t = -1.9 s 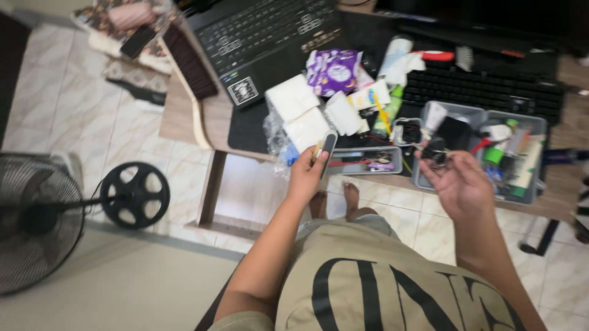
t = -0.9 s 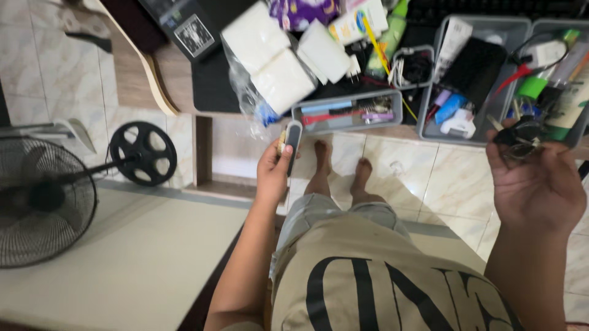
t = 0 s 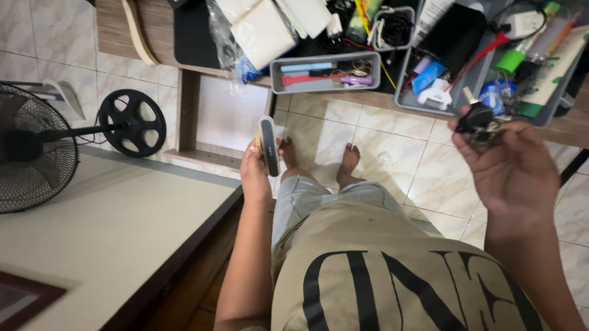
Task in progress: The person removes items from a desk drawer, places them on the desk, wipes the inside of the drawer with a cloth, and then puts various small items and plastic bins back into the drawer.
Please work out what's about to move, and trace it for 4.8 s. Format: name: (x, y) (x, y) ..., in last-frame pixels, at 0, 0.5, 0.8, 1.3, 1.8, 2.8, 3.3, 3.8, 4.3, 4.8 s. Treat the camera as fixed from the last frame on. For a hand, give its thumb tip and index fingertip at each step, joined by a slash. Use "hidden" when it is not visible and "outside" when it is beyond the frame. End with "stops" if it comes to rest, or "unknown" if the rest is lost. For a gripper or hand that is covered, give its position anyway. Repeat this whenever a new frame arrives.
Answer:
bunch of keys: (480, 122) (307, 105) (252, 89) (182, 1) stops
slim grey oblong case: (269, 146) (222, 124) (176, 99) (184, 65) (157, 52) outside stops
beige coil hair tie: (259, 143) (222, 121) (179, 97) (184, 71) (163, 53) (291, 168) (317, 155) (327, 159) (303, 171) (338, 128)
left hand: (253, 146)/(266, 132) (214, 128)/(231, 113) (173, 103)/(191, 90) (179, 72)/(190, 66) (167, 58)/(180, 61) (294, 171)/(303, 169) (279, 205)/(284, 204) (272, 200)/(277, 193) (294, 192)/(297, 185) (289, 130)/(302, 118)
right hand: (511, 133)/(495, 135) (301, 100)/(296, 100) (225, 75)/(223, 75) (216, 50)/(215, 48) (262, 141)/(256, 138) (279, 174)/(268, 142) (313, 162)/(314, 156) (322, 166)/(325, 158) (307, 180)/(295, 180) (302, 140)/(295, 124)

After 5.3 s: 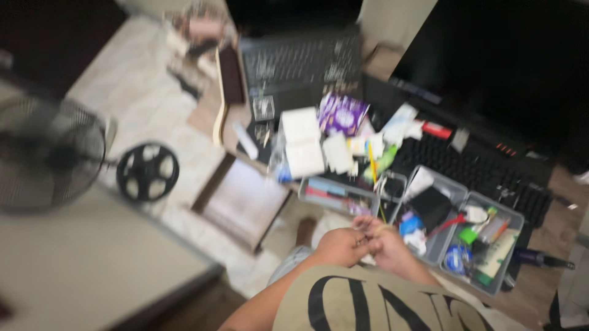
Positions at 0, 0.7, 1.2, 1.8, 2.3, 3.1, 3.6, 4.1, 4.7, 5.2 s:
beige coil hair tie: (379, 229) (283, 184) (293, 202) (387, 223) (474, 218) (450, 200) stops
light blue marker: (328, 188) (328, 188) (335, 215) (419, 239) (483, 214) (469, 204) stops
small black keychain gadget: hidden hidden hidden hidden hidden hidden hidden (374, 202) (468, 213) (468, 217)
small lilac tube: (357, 235) (357, 235) (357, 235) (357, 235) (357, 235) (357, 235) (357, 235) (357, 235) (357, 235) (340, 219)
left hand: (374, 249)/(360, 254) (290, 190)/(286, 196) (299, 211)/(293, 214) (379, 220)/(372, 230) (456, 198)/(457, 205) (354, 216)/(355, 206) (344, 213)/(346, 207) (367, 208)/(363, 200) (364, 222)/(368, 212) (356, 215)/(358, 211)
right hand: (368, 232)/(360, 220) (344, 214)/(342, 204) (345, 213)/(349, 209) (391, 231)/(401, 230) (471, 224)/(477, 223) (400, 222)/(393, 212) (367, 228)/(371, 217) (378, 215)/(380, 203) (465, 219)/(472, 212) (447, 228)/(454, 213)

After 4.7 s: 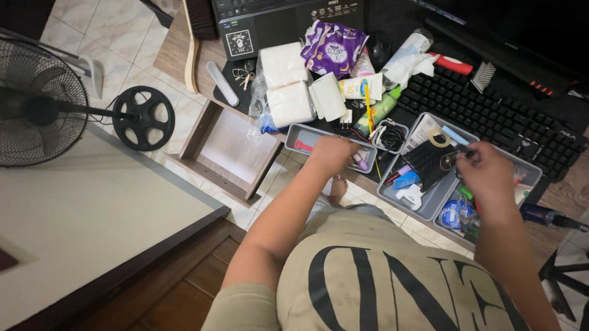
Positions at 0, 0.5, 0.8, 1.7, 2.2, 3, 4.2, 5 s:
small lilac tube: (360, 162) (338, 148) (320, 137) (299, 125) hidden hidden hidden hidden
red plastic strap: (305, 146) (305, 146) (305, 146) (323, 154) (324, 152) (327, 147) (351, 153) (397, 147)
small white square block: hidden (357, 158) (357, 158) (325, 144) (307, 136) (303, 143) (307, 140) (307, 140)
narrow grey plastic tray: (330, 148) (330, 148) (330, 148) (330, 148) (330, 148) (330, 148) (343, 148) (340, 147)
left hand: (348, 162)/(354, 151) (341, 154)/(343, 150) (315, 148)/(314, 139) (302, 130)/(299, 126) (308, 146)/(302, 152) (301, 149)/(292, 152) (305, 143)/(301, 135) (304, 145)/(297, 140)
right hand: (459, 157)/(469, 149) (436, 169)/(447, 152) (375, 165)/(365, 154) (348, 162)/(350, 158) (312, 152)/(310, 146) (332, 150)/(334, 145) (321, 158)/(322, 140) (391, 152)/(389, 137)

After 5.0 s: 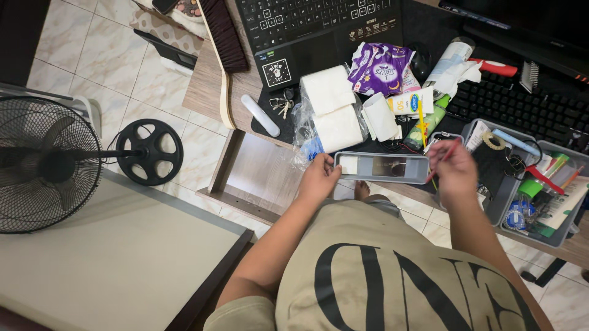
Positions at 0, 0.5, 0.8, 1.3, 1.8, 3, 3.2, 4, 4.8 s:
small lilac tube: hidden hidden hidden hidden hidden hidden hidden (292, 115) (394, 128)
red plastic strap: (443, 160) (397, 169) (390, 166) (373, 169) (390, 129) (456, 76) (518, 68) (413, 87) (475, 113)
curled white paper: (379, 117) (379, 117) (379, 117) (379, 117) (375, 117) (428, 67) (492, 46) (376, 109) (376, 109)
left hand: (340, 168)/(330, 163) (344, 178)/(336, 168) (344, 178)/(335, 171) (346, 176)/(335, 167) (344, 177)/(335, 167) (261, 111)/(241, 112) (261, 112)/(242, 112) (304, 113)/(291, 94) (396, 119)/(390, 98)
right hand: (432, 163)/(430, 149) (379, 176)/(407, 175) (372, 175)/(398, 171) (367, 176)/(376, 173) (378, 140)/(394, 120) (429, 91)/(466, 78) (479, 87)/(516, 69) (393, 101)/(413, 85) (490, 111)/(499, 100)

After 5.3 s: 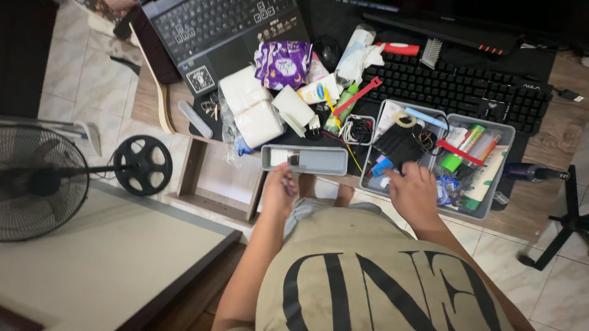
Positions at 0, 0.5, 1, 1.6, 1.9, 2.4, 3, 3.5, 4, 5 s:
small lilac tube: (288, 186) (313, 196) (314, 197) (316, 197) (315, 193) (315, 196) (276, 181) (272, 167) (267, 152) (270, 149)
black woven wallet: (399, 144) (399, 144) (419, 134) (424, 130) (427, 129) (426, 139) (426, 139) (426, 139) (426, 139) (422, 136)
blue tube with red cap: (382, 166) (382, 166) (427, 152) (431, 145) (424, 139) (423, 166) stops
left hand: (283, 169)/(286, 165) (314, 181)/(314, 176) (317, 181)/(317, 175) (316, 182)/(317, 176) (313, 183)/(313, 176) (309, 183)/(311, 177) (285, 175)/(276, 172) (270, 157)/(265, 161) (274, 149)/(271, 145) (276, 154)/(271, 138)
right hand: (391, 184)/(387, 173) (390, 181)/(382, 169) (431, 163)/(438, 150) (438, 157)/(448, 152) (432, 160)/(442, 151) (422, 172)/(423, 168) (394, 186)/(405, 166) (381, 180)/(394, 162) (323, 152)/(326, 145) (436, 151)/(438, 142)

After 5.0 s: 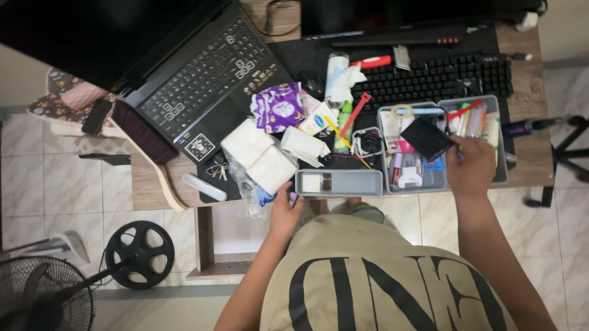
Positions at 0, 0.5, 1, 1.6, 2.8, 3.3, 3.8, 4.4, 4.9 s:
small lilac tube: (293, 197) (289, 199) (280, 200) hidden hidden (379, 197) (353, 227) (360, 235) (327, 211)
black woven wallet: (427, 138) (502, 132) (501, 121) (406, 209) (431, 126) (434, 130) stops
small clear plastic piece: hidden hidden hidden hidden hidden (520, 163) outside (401, 192) (336, 184)
left hand: (301, 199)/(289, 185) (299, 200)/(288, 185) (290, 200)/(278, 187) (404, 196)/(402, 195) (423, 144)/(410, 131) (378, 178)/(375, 168) (353, 224)/(337, 210) (357, 227)/(347, 215) (334, 212)/(333, 201)
right hand: (453, 150)/(453, 142) (511, 152)/(522, 138) (501, 152)/(513, 117) (419, 199)/(408, 195) (499, 191)/(501, 176) (529, 158)/(544, 148) (574, 142)/outside (400, 191)/(397, 184) (336, 188)/(333, 177)

